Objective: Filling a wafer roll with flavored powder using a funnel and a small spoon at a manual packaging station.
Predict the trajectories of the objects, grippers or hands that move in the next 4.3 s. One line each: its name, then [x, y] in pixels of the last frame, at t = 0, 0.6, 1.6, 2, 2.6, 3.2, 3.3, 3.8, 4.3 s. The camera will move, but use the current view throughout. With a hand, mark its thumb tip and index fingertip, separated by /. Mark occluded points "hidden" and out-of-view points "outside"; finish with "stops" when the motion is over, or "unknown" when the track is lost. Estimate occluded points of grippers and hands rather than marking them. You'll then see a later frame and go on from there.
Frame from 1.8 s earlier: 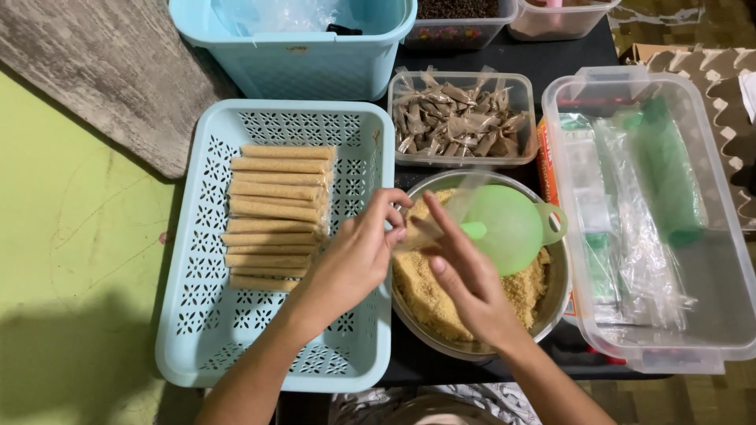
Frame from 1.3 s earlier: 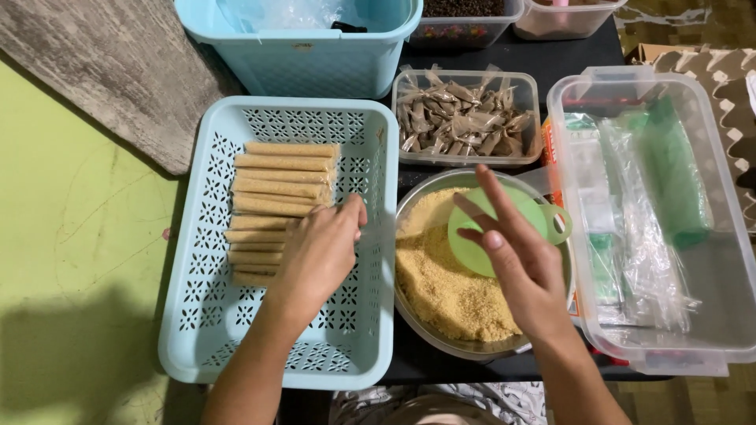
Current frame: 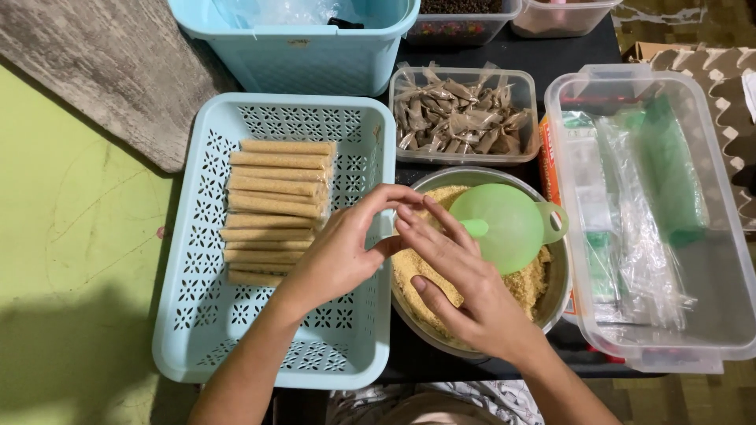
narrow clear plastic sleeve: [396, 221] [421, 224] [427, 216] [437, 208] [401, 245] [405, 248] [407, 247] [410, 239] [414, 240]
left hand: [407, 249]/[424, 201] [404, 240]/[408, 220] [391, 221]/[398, 216] [379, 208]/[382, 197] [381, 269]/[386, 202] [413, 266]/[418, 251] [409, 262]/[416, 247] [417, 249]/[431, 235] [417, 253]/[425, 243]
right hand: [412, 281]/[400, 224] [434, 250]/[440, 219] [466, 219]/[474, 214] [501, 200]/[506, 201] [435, 235]/[432, 231] [432, 251]/[424, 249] [434, 246]/[430, 246] [442, 245]/[437, 244] [480, 226]/[476, 207]

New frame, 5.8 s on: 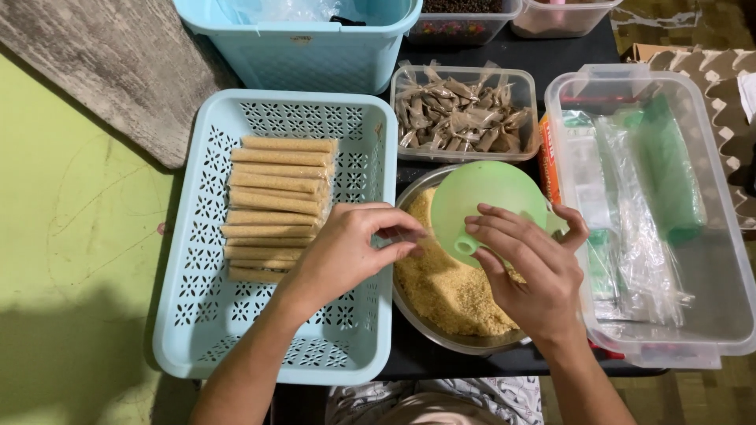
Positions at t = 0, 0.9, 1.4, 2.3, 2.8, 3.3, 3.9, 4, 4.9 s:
narrow clear plastic sleeve: [412, 237] [414, 240] [414, 240] [404, 233] [401, 234] [396, 227] [408, 246] [410, 245] [423, 248]
green plastic funnel: [488, 213] [532, 178] [528, 178] [514, 181] [506, 195] [484, 219] [510, 203] [520, 201] [549, 201]
left hand: [417, 249]/[424, 234] [419, 260]/[426, 234] [423, 262]/[427, 235] [429, 250]/[424, 233] [429, 246]/[426, 223] [420, 235]/[413, 233] [440, 251]/[436, 236] [441, 255]/[441, 233] [431, 260]/[438, 202]
right hand: [469, 243]/[465, 233] [481, 218]/[450, 213] [479, 219]/[446, 212] [470, 219]/[434, 217] [456, 224]/[429, 218] [453, 265]/[440, 260] [477, 235]/[442, 223] [470, 235]/[448, 221] [473, 242]/[470, 217]

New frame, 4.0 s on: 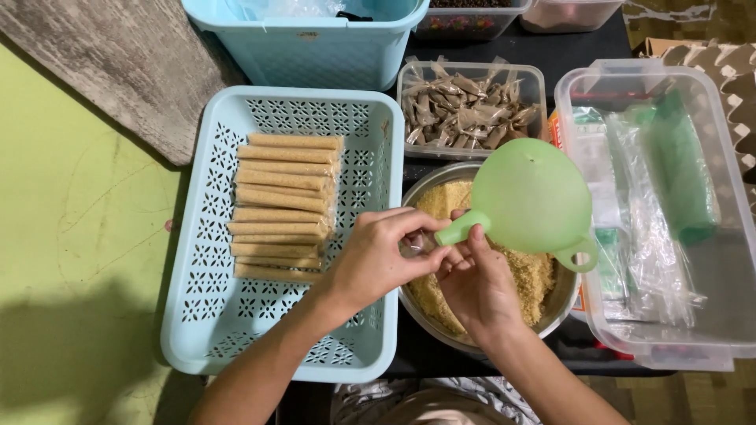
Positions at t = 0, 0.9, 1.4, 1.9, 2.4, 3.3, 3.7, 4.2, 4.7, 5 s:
narrow clear plastic sleeve: [416, 242] [429, 245] [429, 247] [427, 248] [415, 239] [399, 239] hidden hidden hidden hidden
green plastic funnel: [528, 198] [558, 199] [550, 191] [546, 198] [539, 197] [512, 216] [445, 204] [410, 197] [417, 191] [419, 206]
left hand: [447, 252]/[447, 230] [437, 258]/[444, 198] [444, 266]/[445, 195] [445, 266]/[449, 195] [433, 250]/[439, 194] [427, 253]/[426, 234] [402, 259]/[395, 242] [374, 237]/[372, 226] [352, 231]/[360, 232] [347, 226]/[356, 219]
right hand: [476, 232]/[454, 217] [479, 239]/[477, 214] [473, 235]/[466, 212] [473, 243]/[470, 215] [465, 226]/[458, 220] [444, 243]/[443, 212] [395, 255]/[397, 226] [411, 270]/[412, 218] [451, 260]/[470, 211] [436, 266]/[425, 260]

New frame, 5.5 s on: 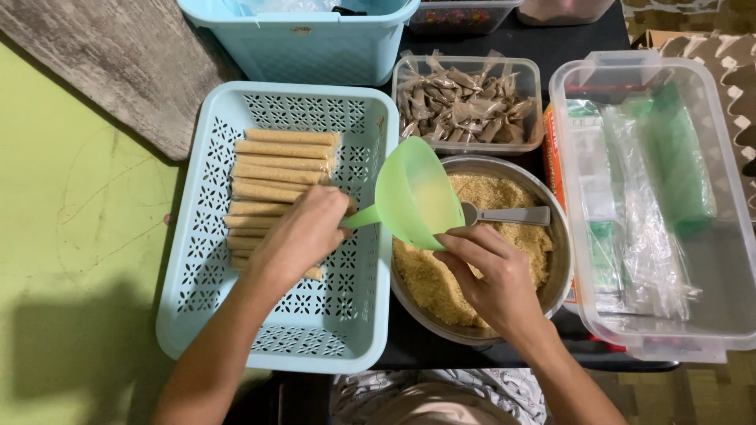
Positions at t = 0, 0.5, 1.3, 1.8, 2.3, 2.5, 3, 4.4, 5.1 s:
green plastic funnel: [415, 196] [401, 211] [393, 233] [393, 234] [396, 233] [393, 232] [390, 234] [388, 228] [403, 229]
small metal measuring spoon: [502, 215] [502, 215] [485, 213] [518, 191] [480, 217] [480, 236] [469, 261] [491, 197] [468, 197]
left hand: [339, 237]/[342, 231] [350, 236]/[354, 224] [360, 229]/[355, 240] [357, 224]/[351, 244] [356, 225]/[352, 243] [364, 226]/[349, 248] [355, 228]/[357, 254] [359, 228]/[340, 249] [360, 233]/[358, 236]
right hand: [442, 250]/[434, 242] [435, 259]/[414, 258] [506, 213]/[508, 213] [545, 205]/[533, 199] [508, 221]/[499, 227] [503, 245]/[489, 240] [518, 259]/[473, 266] [538, 211]/[503, 195] [470, 240]/[475, 246]

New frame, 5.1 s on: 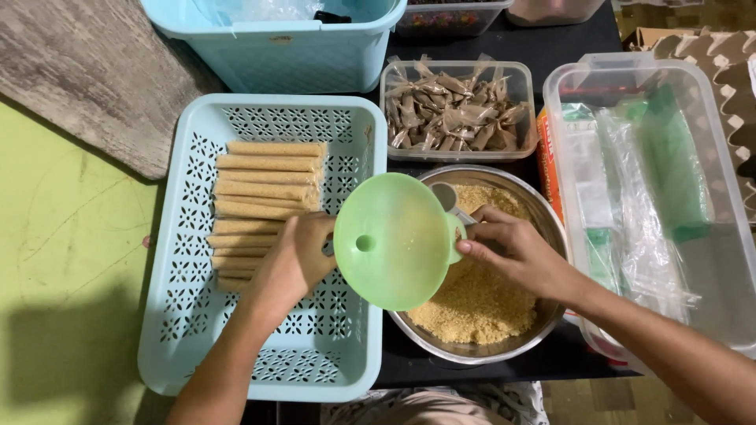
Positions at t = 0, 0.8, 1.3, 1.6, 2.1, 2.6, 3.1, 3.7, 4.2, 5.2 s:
green plastic funnel: [392, 241] [418, 234] [422, 264] [418, 235] [415, 223] [409, 239] [391, 249] [387, 255] [385, 248] [385, 249]
small metal measuring spoon: [458, 211] [467, 190] [456, 199] hidden hidden hidden [461, 208] [479, 200] [476, 217] [484, 210]
left hand: [348, 247]/[346, 250] [353, 253]/[353, 229] [351, 252]/[364, 239] [347, 254]/[363, 242] [350, 263]/[359, 240] [347, 263]/[353, 246] [349, 261]/[346, 262] [346, 255]/[340, 271] [339, 259]/[336, 277] [334, 260]/[335, 275]
right hand: [463, 250]/[468, 256] [477, 219]/[469, 234] [476, 225]/[479, 246] [473, 223]/[482, 257] [473, 227]/[479, 262] [467, 235]/[473, 270] [476, 223]/[475, 252] [505, 212]/[493, 208] [494, 223]/[482, 214] [502, 216]/[489, 205]

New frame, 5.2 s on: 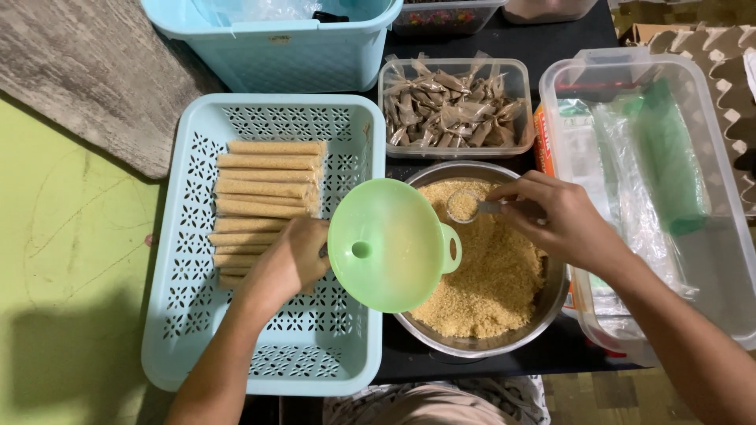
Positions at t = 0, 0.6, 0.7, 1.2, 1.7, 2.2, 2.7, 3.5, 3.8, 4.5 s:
small metal measuring spoon: [483, 207] [466, 230] [468, 219] [492, 214] [486, 207] [466, 215] [427, 193] [474, 237] [493, 217] [470, 214]
right hand: [502, 213]/[488, 201] [474, 232]/[464, 222] [486, 225]/[474, 215] [509, 209]/[492, 208] [509, 210]/[491, 198] [493, 222]/[472, 208] [464, 192]/[451, 191] [489, 239]/[477, 231] [519, 218]/[499, 211] [495, 214]/[473, 210]

